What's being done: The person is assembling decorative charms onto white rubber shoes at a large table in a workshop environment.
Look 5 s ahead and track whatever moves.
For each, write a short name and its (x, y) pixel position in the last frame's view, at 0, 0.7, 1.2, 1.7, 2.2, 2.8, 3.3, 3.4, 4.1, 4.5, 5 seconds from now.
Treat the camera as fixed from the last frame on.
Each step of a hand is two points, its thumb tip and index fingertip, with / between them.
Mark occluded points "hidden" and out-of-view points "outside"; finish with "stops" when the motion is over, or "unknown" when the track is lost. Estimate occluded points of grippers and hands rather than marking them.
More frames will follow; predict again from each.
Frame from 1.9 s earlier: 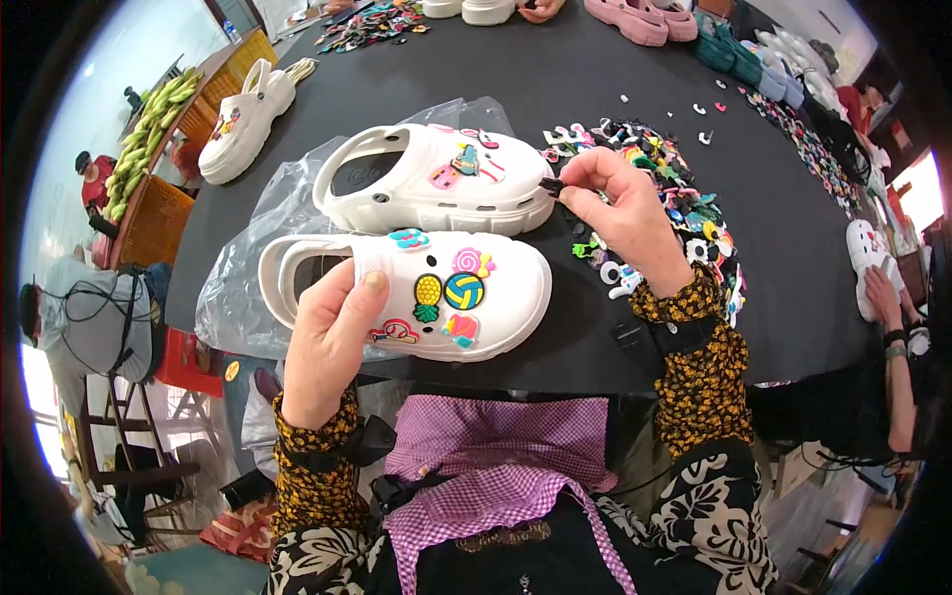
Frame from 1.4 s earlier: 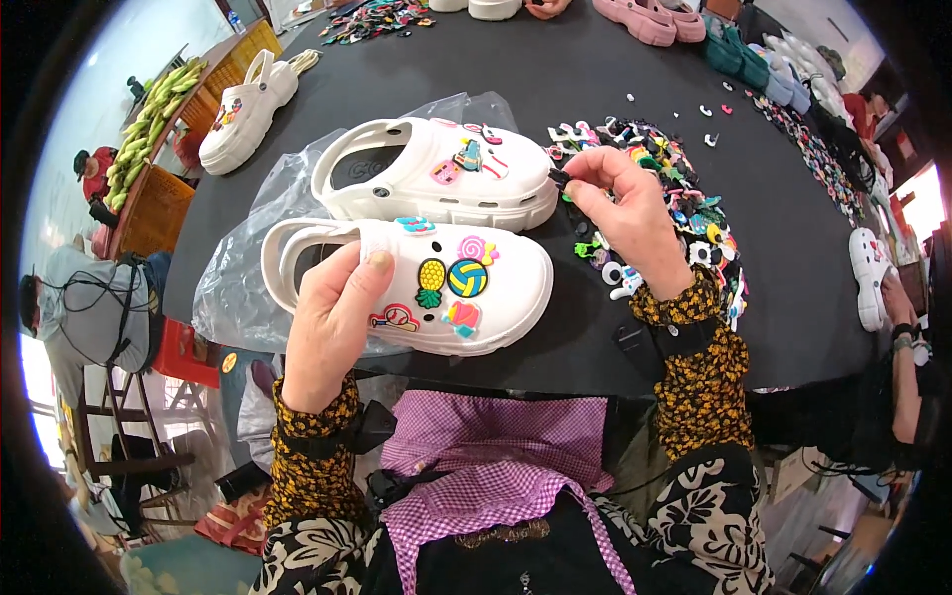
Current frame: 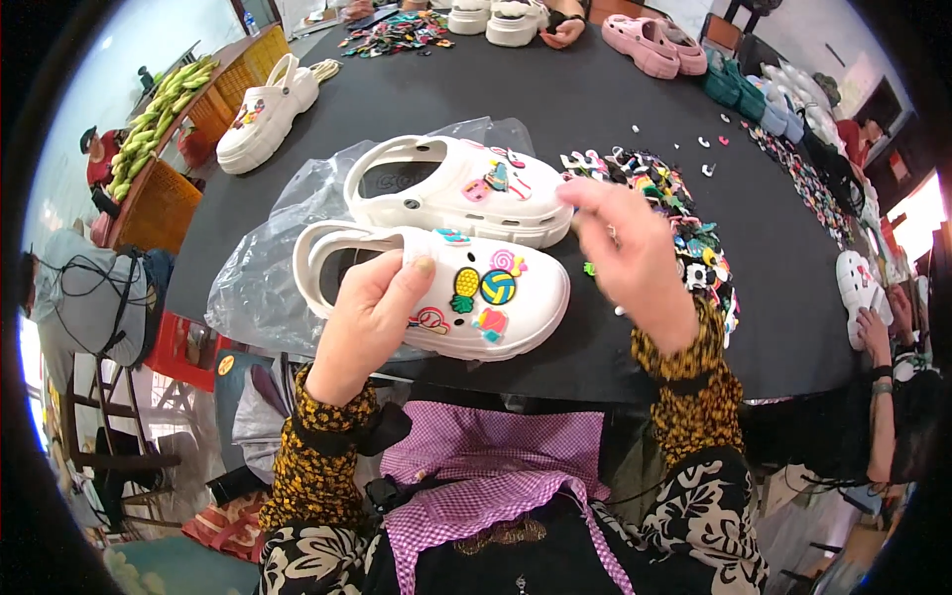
white clog with volleyball charm: (446, 292) (437, 285) (453, 279) (443, 277) (454, 267) (445, 269) (437, 282) (439, 281) (435, 285) (437, 285) (439, 277)
left hand: (424, 257)/(440, 266) (413, 256)/(418, 287) (417, 251)/(430, 272) (418, 234)/(430, 253) (432, 225)/(440, 246) (449, 222)/(455, 244) (438, 223)/(441, 252) (436, 221)/(441, 250) (435, 221)/(443, 247) (432, 223)/(431, 250) (431, 223)/(442, 241)
right hand: (587, 217)/(571, 195) (449, 309)/(445, 259) (429, 269)/(436, 227) (442, 283)/(441, 239) (630, 206)/(631, 196) (494, 261)/(485, 228) (468, 249)/(471, 230) (469, 246)/(470, 225) (470, 244)/(474, 228) (466, 247)/(472, 233) (464, 244)/(467, 226)

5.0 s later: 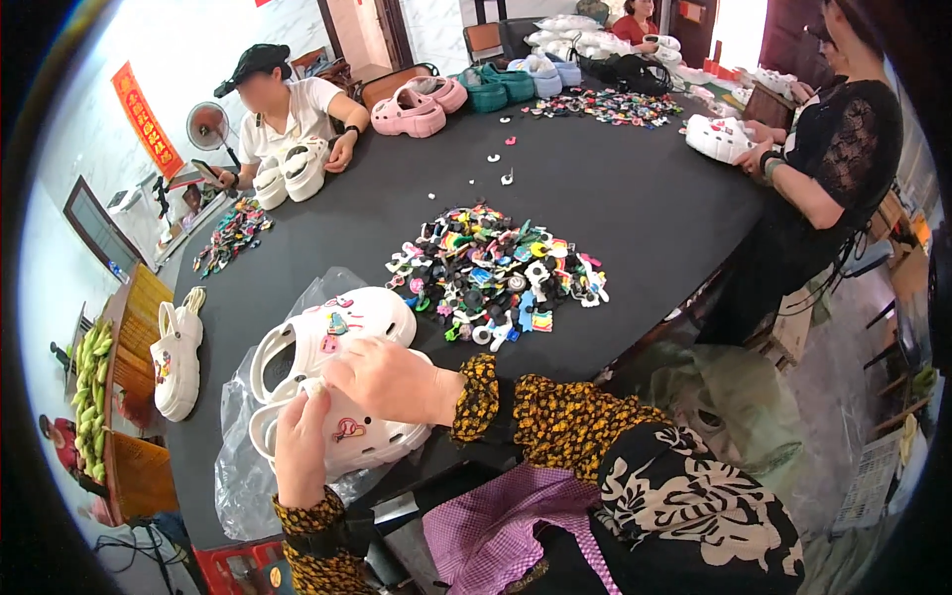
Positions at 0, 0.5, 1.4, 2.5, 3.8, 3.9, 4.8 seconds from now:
left hand: (316, 390)/(335, 396) (329, 396)/(340, 372) (332, 404)/(334, 386) (338, 405)/(344, 383) stops
right hand: (346, 390)/(338, 377) (345, 377)/(341, 361) (347, 339)/(349, 335) (332, 349)/(338, 344) (353, 383)/(346, 369) (342, 384)/(340, 370) (341, 388)/(339, 376)

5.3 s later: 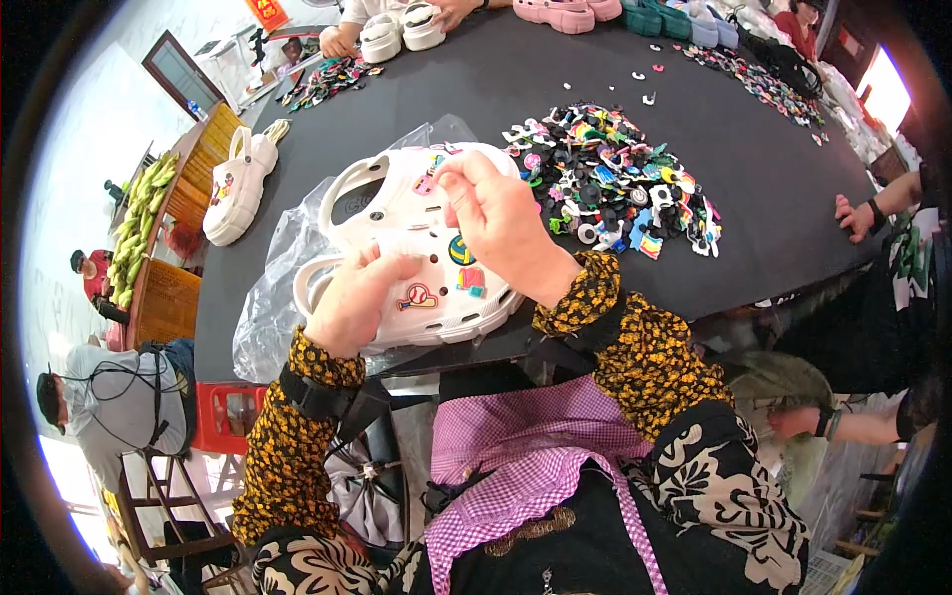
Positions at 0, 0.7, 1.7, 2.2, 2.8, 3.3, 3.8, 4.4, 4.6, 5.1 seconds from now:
left hand: (415, 258)/(434, 247) (414, 274)/(435, 260) (414, 254)/(434, 247) (416, 269)/(435, 255) (406, 211)/(370, 170) (413, 217)/(393, 209) (412, 217)/(399, 222) (411, 215)/(402, 223) (407, 215)/(402, 218) (409, 216)/(407, 217)
right hand: (444, 182)/(443, 183) (456, 243)/(452, 229) (439, 270)/(453, 260) (577, 122)/(582, 122) (461, 152)/(449, 133) (446, 191)/(432, 167) (446, 196)/(439, 180) (440, 207)/(439, 184) (440, 211)/(441, 188) (452, 209)/(437, 190)

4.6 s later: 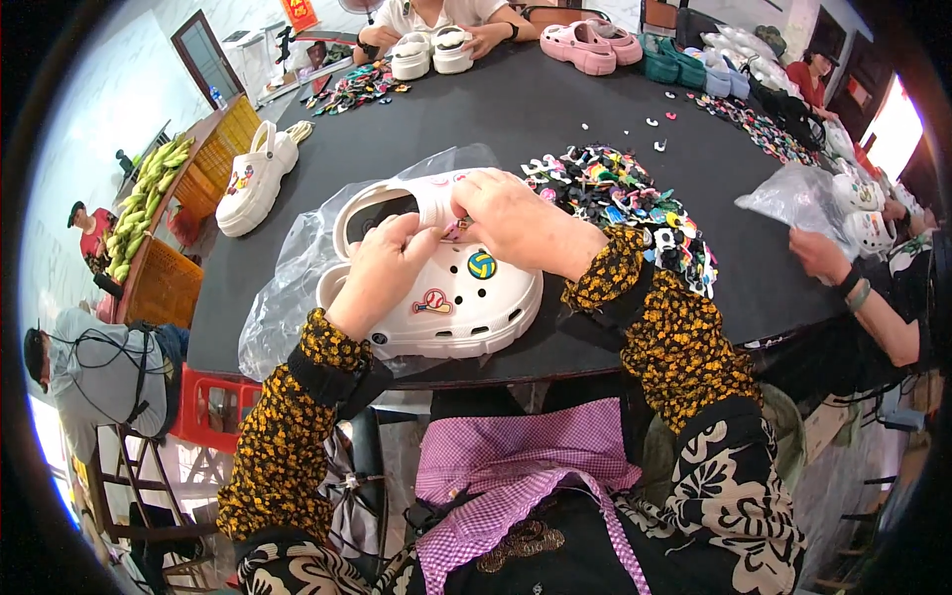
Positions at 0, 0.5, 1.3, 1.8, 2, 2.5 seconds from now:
right hand: (461, 234)/(465, 212) (473, 232)/(461, 213) (557, 186)/(548, 175) (468, 211)/(446, 190) (467, 202)/(448, 183) (467, 210)/(456, 196)

